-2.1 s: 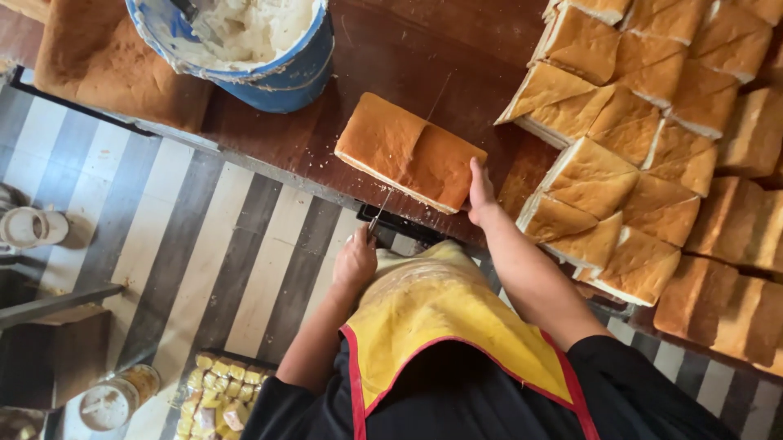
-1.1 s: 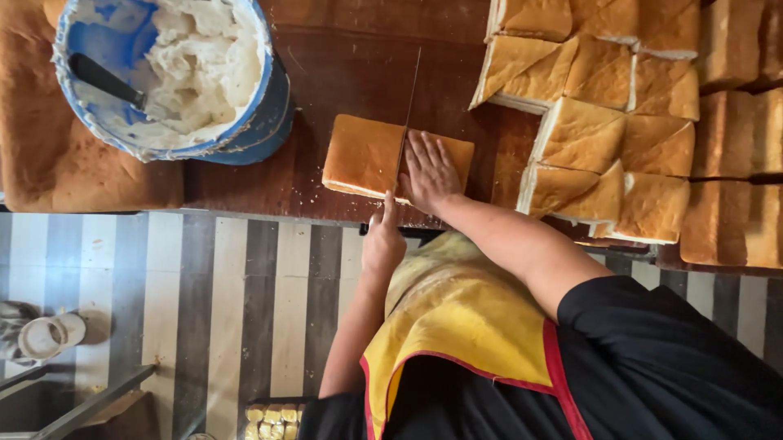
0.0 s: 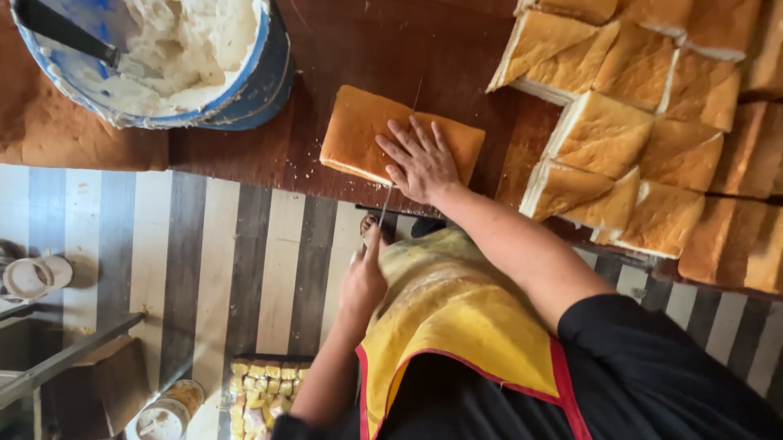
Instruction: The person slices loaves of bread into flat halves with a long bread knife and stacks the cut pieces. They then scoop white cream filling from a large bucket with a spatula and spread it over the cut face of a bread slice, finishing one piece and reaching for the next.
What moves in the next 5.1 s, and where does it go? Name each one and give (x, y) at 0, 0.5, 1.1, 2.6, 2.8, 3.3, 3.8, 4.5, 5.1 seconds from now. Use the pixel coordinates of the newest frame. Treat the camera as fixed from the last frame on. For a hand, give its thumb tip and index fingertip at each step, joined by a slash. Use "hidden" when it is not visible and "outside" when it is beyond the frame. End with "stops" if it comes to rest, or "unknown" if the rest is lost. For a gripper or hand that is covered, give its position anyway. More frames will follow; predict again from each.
long bread knife: (389, 196) (414, 97) (407, 94) (443, 152) (444, 153) (445, 165) (443, 161) (473, 98) (469, 94)
square cream sandwich: (440, 155) (435, 152) (424, 152) (449, 156) (444, 158) (441, 154) (443, 158) (451, 146) (451, 139)
square cream sandwich: (363, 134) (359, 133) (352, 131) (357, 112) stops
left hand: (373, 267)/(372, 228) (382, 217)/(382, 179) (374, 221)/(373, 182) (394, 250)/(398, 225) (394, 252)/(399, 225) (394, 267)/(403, 230) (398, 253)/(406, 213) (410, 224)/(416, 183) (412, 210)/(418, 175)
right hand: (388, 167)/(380, 136) (383, 169)/(377, 137) (378, 165)/(370, 134) (467, 176)/(474, 139) (454, 166)/(476, 126) (453, 154)/(467, 119) (453, 153)/(467, 119) (421, 166)/(416, 131) (417, 158)/(412, 127)

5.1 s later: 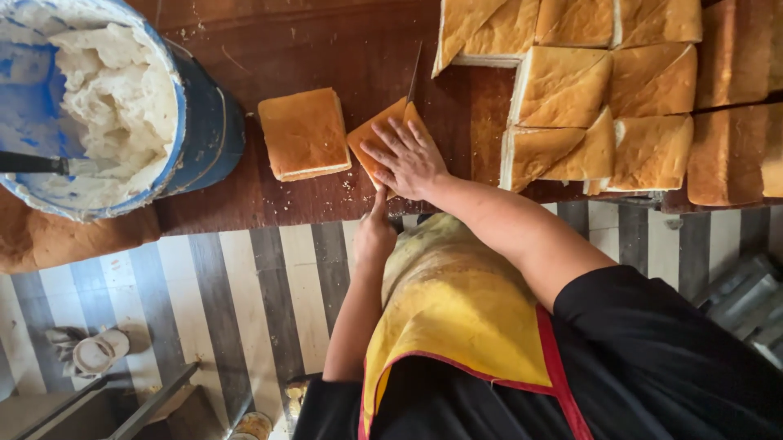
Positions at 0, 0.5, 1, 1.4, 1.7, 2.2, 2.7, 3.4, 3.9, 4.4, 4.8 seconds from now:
long bread knife: (410, 95) (412, 94) (372, 238) (396, 153) (395, 164) (379, 73) (394, 35) (340, 103) (282, 176) (278, 225) (299, 173)
square cream sandwich: (391, 148) (392, 147) (390, 157) (385, 161) (401, 167) (399, 163) (453, 143) (474, 90) stops
square cream sandwich: (303, 133) (303, 133) (303, 133) (303, 133) (303, 133) (303, 133) (303, 133) (303, 133) (305, 134) (314, 169) (297, 168)
left hand: (384, 220)/(380, 185) (384, 225)/(381, 190) (354, 321)/(353, 300) (380, 245)/(378, 215) (380, 255)/(370, 225) (386, 181)/(387, 184) (417, 144)/(418, 140) (380, 209)/(382, 204) (296, 274)/(295, 273) (268, 271)/(261, 251) (277, 274)/(271, 246)
right hand: (373, 170)/(361, 142) (376, 176)/(365, 146) (374, 177)/(364, 145) (380, 184)/(365, 148) (440, 162)/(464, 128) (415, 170)/(428, 146) (466, 159)/(455, 178) (407, 179)/(403, 177) (310, 97)/(312, 89) (341, 178)/(360, 161) (321, 163)/(326, 121)

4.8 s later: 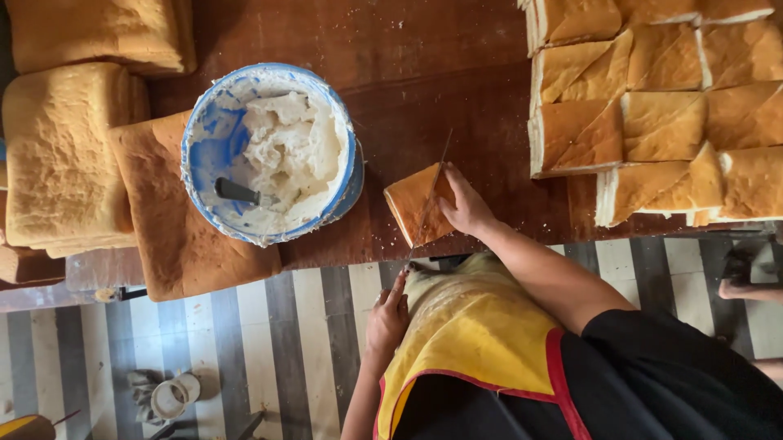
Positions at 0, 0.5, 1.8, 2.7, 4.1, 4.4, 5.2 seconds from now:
long bread knife: (427, 208) (427, 214) hidden (384, 270) (405, 219) (411, 194) (496, 159)
square cream sandwich: (422, 204) (421, 202) (429, 196) (401, 195) (400, 215) (410, 213) (493, 228)
left hand: (404, 298)/(402, 272) (403, 306)/(402, 279) (429, 256)/(437, 247) (375, 316)/(372, 288) (382, 286)/(385, 261) (393, 276)/(388, 272) (466, 241)/(468, 233)
right hand: (439, 200)/(447, 164) (438, 198)/(446, 163) (404, 237)/(396, 194) (378, 222)/(369, 193) (428, 196)/(440, 193) (445, 197)/(449, 193) (511, 236)/(504, 244)

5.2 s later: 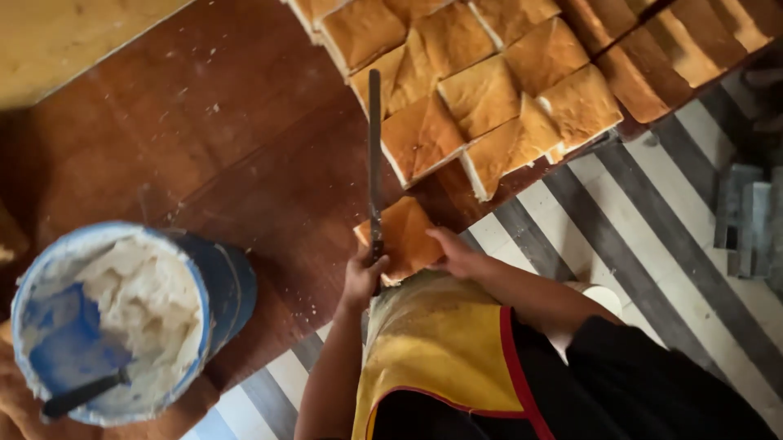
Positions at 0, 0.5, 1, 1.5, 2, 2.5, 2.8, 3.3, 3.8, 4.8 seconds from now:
long bread knife: (374, 171) (423, 129) (324, 247) (375, 296) (383, 418) outside outside outside outside outside
square cream sandwich: (401, 237) (472, 196) (501, 210) stops
brown-crusted bread slab half: (37, 422) (37, 422) (37, 422) (37, 422) (37, 422) (37, 422) (37, 422) (37, 422) (37, 422) outside
left hand: (386, 258)/(386, 249) (438, 209)/(438, 206) (352, 296)/(344, 293) (391, 364)/(385, 359) outside outside outside outside outside outside
right hand: (427, 230)/(428, 236) (510, 216)/(501, 214) (444, 209)/(440, 206) (363, 212)/(364, 216) (330, 274)/(337, 286) unknown

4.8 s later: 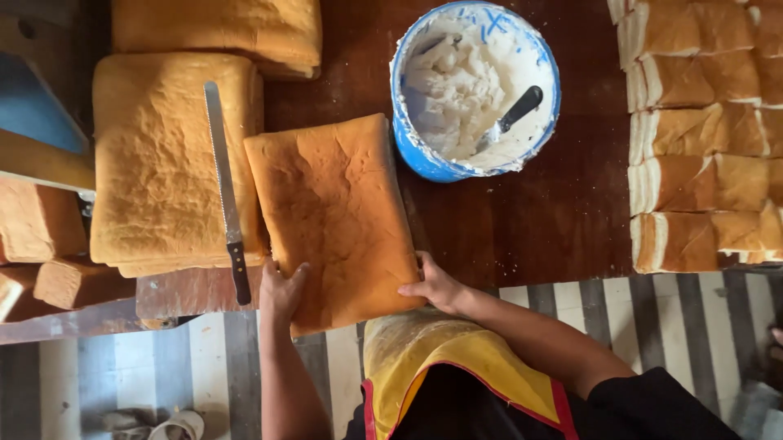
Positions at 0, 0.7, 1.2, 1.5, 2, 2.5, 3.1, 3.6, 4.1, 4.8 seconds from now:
brown-crusted bread slab half: (334, 220) (500, 245) (544, 224) (533, 229) (536, 223) (547, 213) (568, 90) (545, 93) stops
pale cut bread slab half: hidden hidden hidden hidden hidden hidden (601, 203) (548, 224) (526, 220) (526, 220)
blue bucket of cream: (475, 92) (475, 92) (475, 92) (475, 92) (475, 92) (475, 92) (475, 92) (475, 92) (445, 106) (446, 148)
left hand: (305, 264)/(282, 262) (497, 334)/(488, 311) (505, 297)/(482, 290) (506, 284)/(490, 275) (499, 258)/(483, 242) (503, 246)/(483, 237) (581, 179)/(564, 145) (500, 254)/(487, 226) (449, 187)/(440, 177) (420, 239)/(426, 214)
right hand: (402, 289)/(402, 258) (605, 194)/(601, 181) (599, 265)/(620, 249) (599, 253)/(639, 235) (599, 267)/(631, 261) (622, 256)/(630, 254) (656, 144)/(645, 132) (570, 257)/(579, 224) (556, 257)/(570, 223) (553, 256)/(566, 220)

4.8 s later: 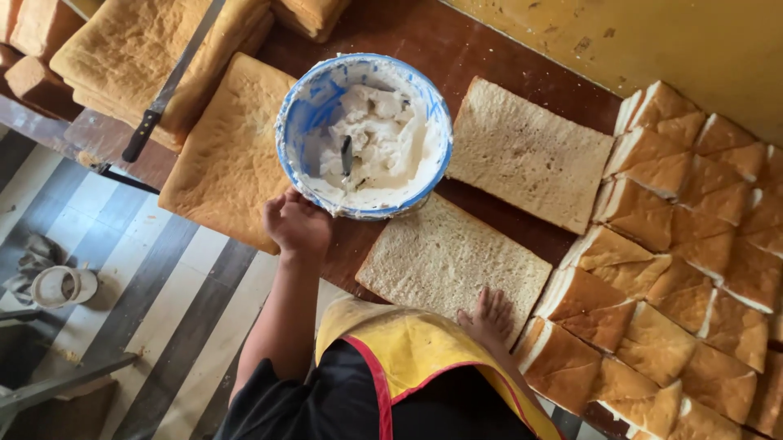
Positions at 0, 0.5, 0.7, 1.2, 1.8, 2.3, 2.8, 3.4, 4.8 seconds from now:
black-handled spatula: (346, 156) (346, 156) (346, 156) (342, 115) (337, 63) (338, 146) (362, 125) (361, 168) (414, 169)
left hand: (280, 194)/(305, 179) (274, 127)/(297, 136) (310, 96)/(296, 84) (337, 146)/(334, 145) (289, 39)/(280, 28) (318, 152)/(320, 162) (339, 159)/(339, 176) (337, 205)/(340, 219) (406, 215)/(399, 206)

